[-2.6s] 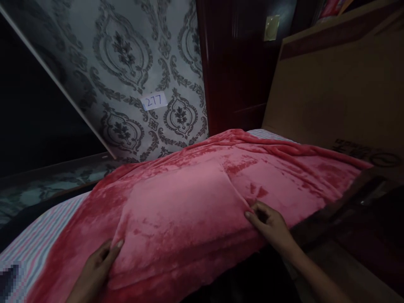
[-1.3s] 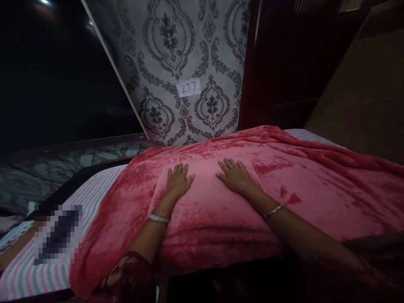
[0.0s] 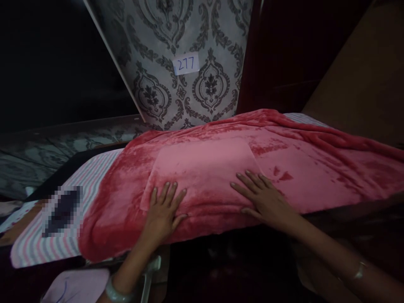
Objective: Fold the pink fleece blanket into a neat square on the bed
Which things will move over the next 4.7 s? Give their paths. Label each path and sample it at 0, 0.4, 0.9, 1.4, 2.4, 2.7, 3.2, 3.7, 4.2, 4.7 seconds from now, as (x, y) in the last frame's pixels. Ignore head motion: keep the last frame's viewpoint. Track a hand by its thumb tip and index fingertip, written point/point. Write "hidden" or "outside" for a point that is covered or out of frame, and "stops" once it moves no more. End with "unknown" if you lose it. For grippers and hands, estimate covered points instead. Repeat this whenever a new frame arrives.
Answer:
small folded pink fleece blanket: (203, 174) (203, 174) (203, 174) (203, 174) (209, 169) (198, 162) (200, 177) (198, 175) stops
left hand: (183, 210)/(186, 190) (149, 212)/(161, 191) (176, 210)/(186, 192) (185, 206)/(201, 193) (89, 174)/(94, 161) (87, 97)/(92, 110) (136, 207)/(150, 197) (164, 197)/(167, 179) (198, 190)/(193, 170) (216, 213)/(219, 190)
right hand: (239, 205)/(230, 184) (258, 200)/(244, 186) (241, 207)/(228, 191) (230, 204)/(213, 196) unknown

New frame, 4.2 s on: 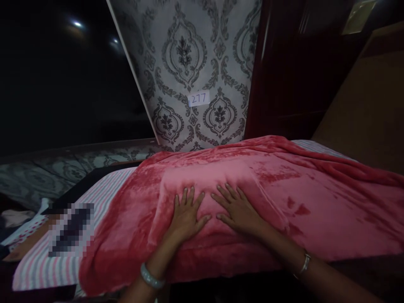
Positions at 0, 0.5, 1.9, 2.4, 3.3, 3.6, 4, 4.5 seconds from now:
left hand: (207, 216)/(202, 194) (226, 248)/(230, 219) (218, 245)/(216, 222) (190, 241)/(190, 219) (181, 231)/(187, 218) (224, 187)/(231, 178) (242, 169)/(244, 162) (233, 159)/(232, 154)
right hand: (217, 215)/(211, 196) (207, 200)/(197, 189) (183, 177)/(181, 170) (167, 208)/(157, 197) (214, 209)/(204, 190) (225, 221)/(214, 199) stops

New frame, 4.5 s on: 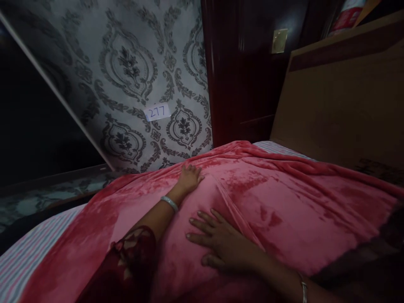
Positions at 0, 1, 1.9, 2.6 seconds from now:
left hand: (204, 176)/(203, 169) (193, 209)/(196, 193) (163, 214)/(167, 198) (160, 232)/(161, 210)
right hand: (200, 267)/(185, 237) outside/(162, 276) (155, 297)/(147, 269) (169, 271)/(160, 246)

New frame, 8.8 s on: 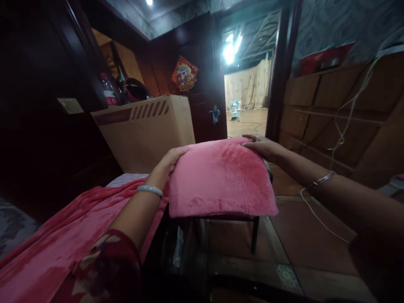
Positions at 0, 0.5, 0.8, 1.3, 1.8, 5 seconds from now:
small folded pink fleece blanket: (220, 175) (229, 171) (228, 172) (196, 184) stops
large pink fleece blanket: (69, 236) (69, 236) (69, 236) (69, 236) (69, 236) outside
right hand: (240, 144)/(239, 136) (248, 144)/(246, 141) (246, 144)/(249, 139) (230, 178)/(219, 160) outside (163, 201)/(161, 195)

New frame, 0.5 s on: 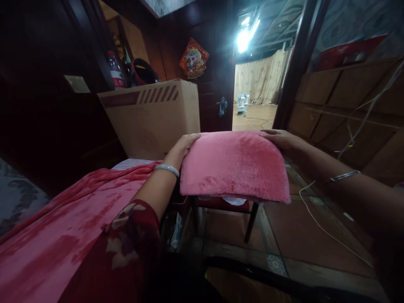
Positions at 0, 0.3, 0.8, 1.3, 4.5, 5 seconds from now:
small folded pink fleece blanket: (234, 162) (232, 163) (200, 172) stops
large pink fleece blanket: (63, 227) (63, 227) (63, 227) (63, 227) outside outside
left hand: (204, 135)/(203, 137) (199, 140)/(197, 139) (201, 164)/(202, 146) (107, 290)/(110, 259) unknown
right hand: (257, 137)/(255, 134) (255, 137)/(258, 131) (237, 167)/(228, 149) (167, 273)/(152, 274) (166, 186)/(165, 181) (176, 205)/(175, 201)

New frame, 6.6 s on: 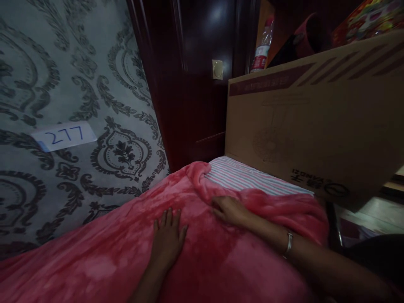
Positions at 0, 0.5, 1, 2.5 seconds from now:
right hand: (214, 204)/(213, 204) (211, 179)/(213, 181) (192, 222)/(187, 223) unknown

